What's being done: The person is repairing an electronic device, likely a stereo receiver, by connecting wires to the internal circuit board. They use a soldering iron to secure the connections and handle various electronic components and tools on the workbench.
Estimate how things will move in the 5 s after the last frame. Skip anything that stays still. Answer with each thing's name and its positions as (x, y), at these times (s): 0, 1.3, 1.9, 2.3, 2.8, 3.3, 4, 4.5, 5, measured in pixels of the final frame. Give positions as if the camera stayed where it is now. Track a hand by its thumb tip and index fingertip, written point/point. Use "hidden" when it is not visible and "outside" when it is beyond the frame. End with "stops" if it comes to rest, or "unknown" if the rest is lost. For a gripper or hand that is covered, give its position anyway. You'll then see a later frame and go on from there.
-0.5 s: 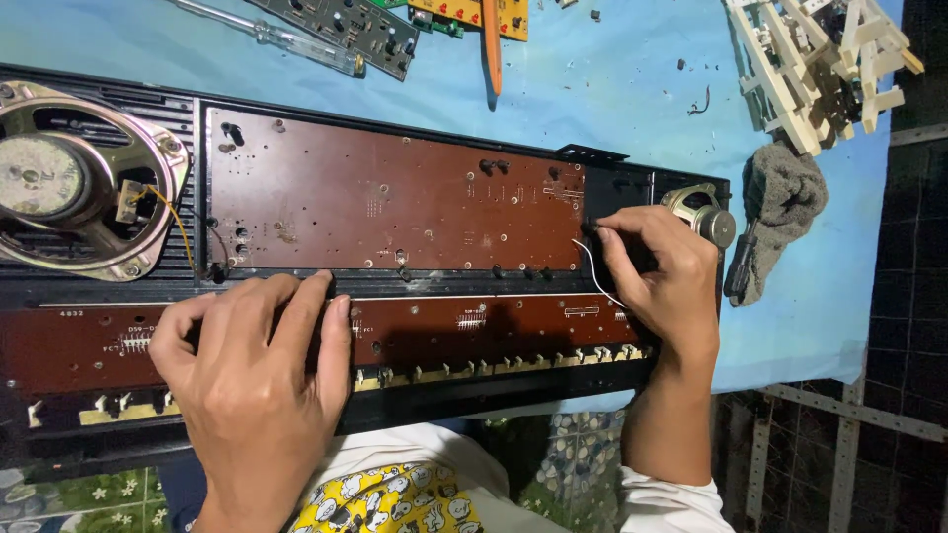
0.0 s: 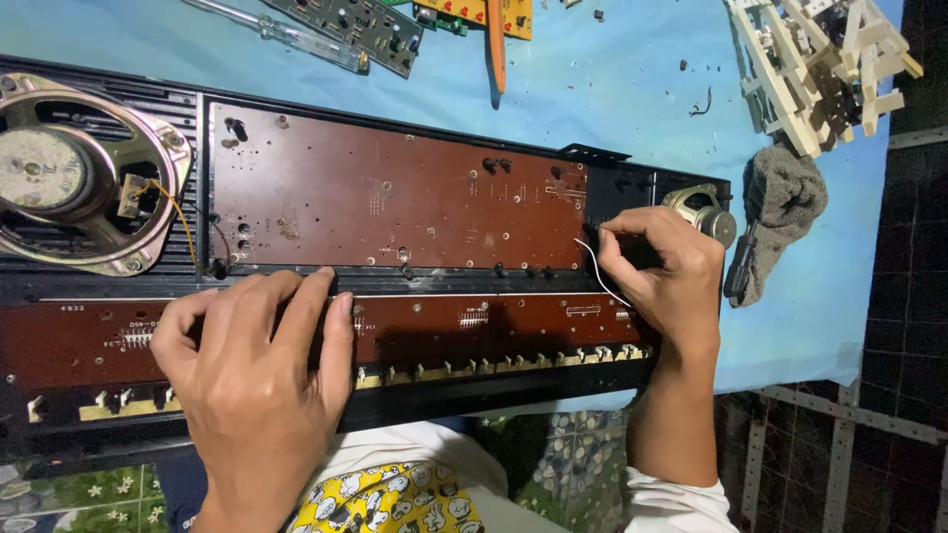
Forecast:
thin brown speaker wire: hidden hidden hidden hidden (607, 228) (623, 228) (623, 230) (617, 231) (653, 206)
left hand: (340, 300)/(326, 275) (341, 300)/(328, 275) (509, 290)/(543, 233) (557, 252)/(576, 231) (587, 229)/(594, 220) (613, 221)/(597, 244) (617, 220)/(603, 235) (610, 224)/(600, 238) (572, 201)/(577, 207)
right hand: (610, 238)/(614, 226) (611, 240)/(608, 227) (612, 237)/(615, 228) (614, 239)/(613, 233) (621, 238)/(619, 233) (634, 236)/(633, 234) (636, 239)/(633, 238) (628, 241)/(628, 236) (671, 217)/(675, 223)

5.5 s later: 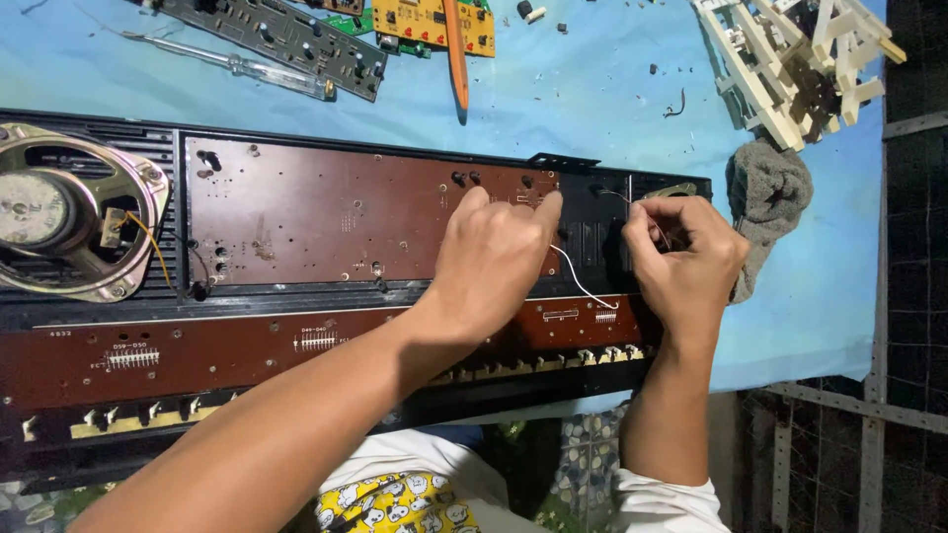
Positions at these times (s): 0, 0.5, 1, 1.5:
thin brown speaker wire: (618, 195) (609, 226) (606, 235) (617, 202)
left hand: (536, 224)/(550, 216) (576, 224)/(593, 215) (581, 237)/(597, 230) (567, 241)/(575, 245)
right hand: (640, 207)/(638, 212) (627, 233)/(626, 237) (621, 240)/(622, 243) (637, 208)/(636, 213)

